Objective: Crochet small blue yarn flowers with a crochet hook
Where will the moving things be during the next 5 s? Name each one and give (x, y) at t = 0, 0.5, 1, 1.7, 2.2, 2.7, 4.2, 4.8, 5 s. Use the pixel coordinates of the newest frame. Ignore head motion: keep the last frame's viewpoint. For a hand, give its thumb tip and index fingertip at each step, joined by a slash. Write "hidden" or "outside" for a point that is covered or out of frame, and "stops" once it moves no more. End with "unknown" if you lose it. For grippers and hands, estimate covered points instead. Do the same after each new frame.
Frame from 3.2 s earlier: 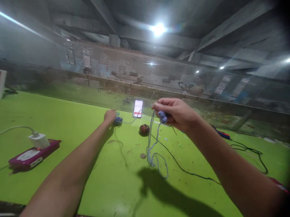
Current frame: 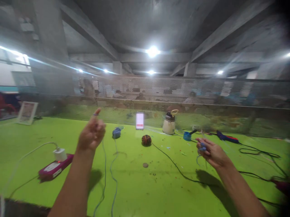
small blue crocheted flower: (203, 147) (202, 150) (196, 153) (189, 165) (181, 168) (174, 157) (155, 161) (154, 167) (155, 168)
dark-handled crochet hook: (203, 139) (201, 141) (193, 143) (186, 153) (179, 156) (173, 144) (163, 157) (163, 167) (164, 168)
left hand: (96, 119)/(102, 119) (109, 117)/(113, 114) (109, 125)/(117, 123) (116, 136)/(119, 132) (118, 139)/(126, 135) (118, 131)/(124, 139) (161, 164)/(153, 144) (158, 171)/(146, 143) (158, 172)/(145, 144)
right hand: (199, 138)/(195, 137) (196, 143)/(197, 141) (189, 142)/(189, 142) (180, 155)/(182, 150) (173, 153)/(171, 151) (167, 144)/(164, 142) (156, 153)/(157, 159) (159, 165)/(155, 163) (160, 166)/(155, 163)

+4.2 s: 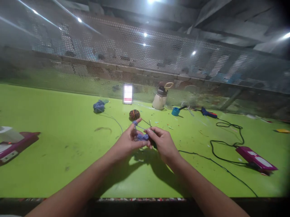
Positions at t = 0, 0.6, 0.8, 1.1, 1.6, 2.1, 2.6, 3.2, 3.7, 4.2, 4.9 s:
small blue crocheted flower: (143, 137) (141, 143) (142, 145) (140, 143) (140, 144) (143, 146) (143, 148) (143, 148) (144, 149) (144, 149) (143, 151)
dark-handled crochet hook: (152, 134) (151, 144) (153, 145) (155, 146) (159, 144) (160, 145) (160, 148) (161, 151) (161, 150) (162, 151) (159, 152)
left hand: (149, 141)/(141, 119) (146, 148)/(134, 118) (145, 149)/(132, 119) (143, 146)/(134, 119) (144, 146)/(139, 120) (144, 148)/(143, 125) (145, 151)/(145, 128) (145, 149)/(146, 133) (145, 148)/(146, 134) (146, 148)/(146, 133) (147, 150)/(146, 136)
right hand: (145, 129)/(145, 135) (148, 142)/(143, 139) (148, 144)/(143, 140) (149, 142)/(144, 139) (154, 148)/(145, 143) (158, 148)/(148, 144) (156, 151)/(146, 148) (159, 154)/(146, 151) (159, 153)/(147, 150) (160, 153)/(147, 151) (162, 154)/(148, 154)

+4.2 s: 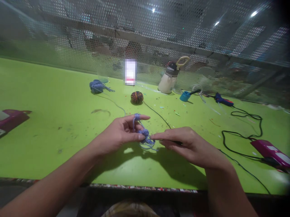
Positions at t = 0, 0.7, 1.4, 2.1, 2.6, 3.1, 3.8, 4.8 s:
small blue crocheted flower: (145, 137) (144, 139) (145, 140) (145, 141) (145, 139) (146, 127) (146, 129) (143, 133)
dark-handled crochet hook: (168, 141) (164, 142) (153, 141) (151, 142) (153, 138) (154, 134) (161, 134) (165, 136)
left hand: (147, 137)/(149, 118) (149, 138)/(149, 122) (148, 137)/(149, 124) (149, 139)/(149, 125) (147, 135)/(150, 125) (143, 131)/(142, 105) (148, 129)/(129, 100) (145, 129)/(140, 107)
right hand: (164, 143)/(149, 140) (167, 144)/(150, 142) (165, 145)/(148, 142) (172, 147)/(152, 146) (165, 147)/(150, 141) (148, 128)/(144, 120) (157, 133)/(151, 128) (159, 137)/(156, 139)

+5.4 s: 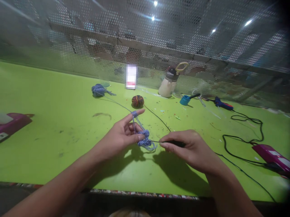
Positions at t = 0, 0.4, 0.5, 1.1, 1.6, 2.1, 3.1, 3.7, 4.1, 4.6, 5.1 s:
small blue crocheted flower: (145, 139) (145, 139) (145, 139) (143, 134) (144, 135) (143, 135) (146, 141) (148, 146) (150, 149) (151, 152) (151, 152)
dark-handled crochet hook: (169, 143) (163, 144) (163, 143) (159, 143) (158, 144) (158, 144) (165, 145) (168, 148) (170, 150) (175, 152) (172, 153)
left hand: (147, 136)/(143, 110) (148, 136)/(150, 115) (148, 137)/(149, 115) (150, 143)/(144, 112) (151, 143)/(148, 114) (151, 145)/(145, 114) (151, 152)/(149, 119) (152, 160)/(152, 124) (153, 165)/(153, 126) (155, 167)/(154, 124) (153, 165)/(157, 124)
right hand: (162, 145)/(159, 147) (157, 145)/(157, 149) (157, 145)/(157, 149) (153, 146)/(154, 148) (154, 146)/(154, 149) (154, 146)/(153, 150) (159, 147)/(157, 149) (161, 153)/(159, 154) (164, 154)/(161, 156) (169, 155)/(166, 157) (168, 158)/(165, 161)

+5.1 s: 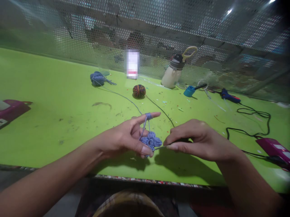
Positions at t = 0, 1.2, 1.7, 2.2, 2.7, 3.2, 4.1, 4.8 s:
small blue crocheted flower: (151, 142) (145, 125) (147, 125) (147, 126) (145, 127) (144, 126) stops
dark-handled crochet hook: (174, 143) (158, 138) (160, 133) (159, 134) (157, 129) (155, 131) (159, 134) (154, 132)
left hand: (154, 155)/(159, 115) (156, 135)/(154, 111) (154, 127)/(153, 113) (151, 132)/(152, 113) (149, 132)/(143, 95) (145, 126)/(144, 93) (150, 124)/(139, 94) (144, 127)/(146, 99)
right hand: (169, 148)/(166, 151) (152, 129)/(147, 122) (156, 129)/(150, 121) (154, 129)/(148, 122) (152, 128)/(146, 121) (151, 129)/(146, 126) (154, 127)/(148, 123) (149, 129)/(146, 122)

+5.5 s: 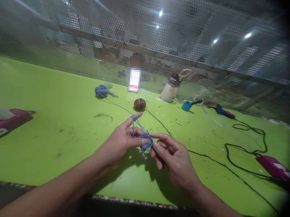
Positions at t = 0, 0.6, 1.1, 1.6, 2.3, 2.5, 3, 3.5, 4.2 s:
dark-handled crochet hook: (155, 148) (155, 152) (156, 152) (159, 148) (169, 150) (169, 150) (160, 153) (159, 150) (160, 149)
left hand: (152, 140)/(139, 114) (153, 142)/(143, 115) (151, 142)/(143, 115) (152, 143)/(144, 115) (152, 145)/(148, 118) (152, 146)/(149, 120) (151, 144)/(152, 115) (156, 142)/(151, 118) (152, 141)/(154, 123)
right hand: (152, 143)/(150, 138) (150, 145)/(148, 140) (153, 146)/(150, 145) (159, 149)/(155, 146) (168, 152)/(162, 151) (164, 153)/(161, 154) (155, 148)/(154, 151) (156, 144)/(156, 148) (160, 149)/(158, 152)

